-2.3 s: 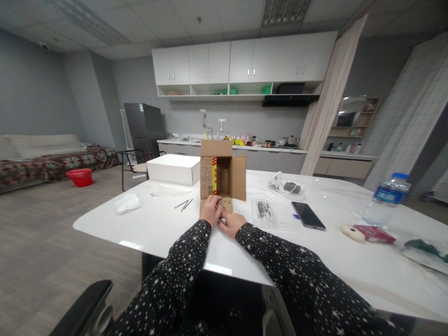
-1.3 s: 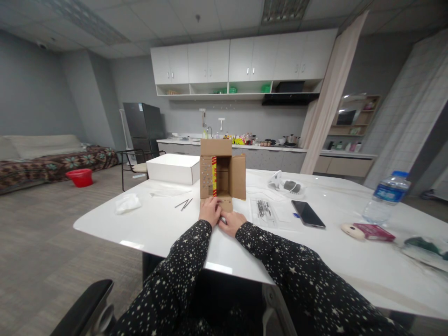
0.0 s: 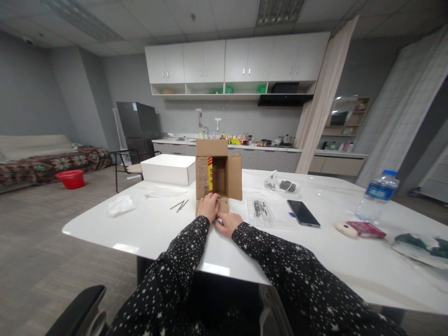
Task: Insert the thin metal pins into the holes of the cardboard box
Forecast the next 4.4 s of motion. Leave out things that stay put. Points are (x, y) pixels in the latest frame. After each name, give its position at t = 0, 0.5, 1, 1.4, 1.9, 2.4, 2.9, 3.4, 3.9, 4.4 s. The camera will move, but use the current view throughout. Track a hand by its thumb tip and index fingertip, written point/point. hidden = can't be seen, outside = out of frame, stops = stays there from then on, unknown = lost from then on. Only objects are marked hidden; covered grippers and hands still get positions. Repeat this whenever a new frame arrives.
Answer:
thin metal pin: (218, 200) (215, 199) (216, 202) (214, 203) (205, 199) (213, 200) (218, 200) stops
left hand: (217, 202)/(220, 200) (214, 200)/(217, 198) (211, 203)/(213, 199) (212, 208)/(217, 203) (201, 199)/(204, 196) (212, 203)/(214, 199) (217, 204)/(220, 199) (218, 202)/(223, 199) (221, 202)/(225, 198) (220, 201)/(221, 201)

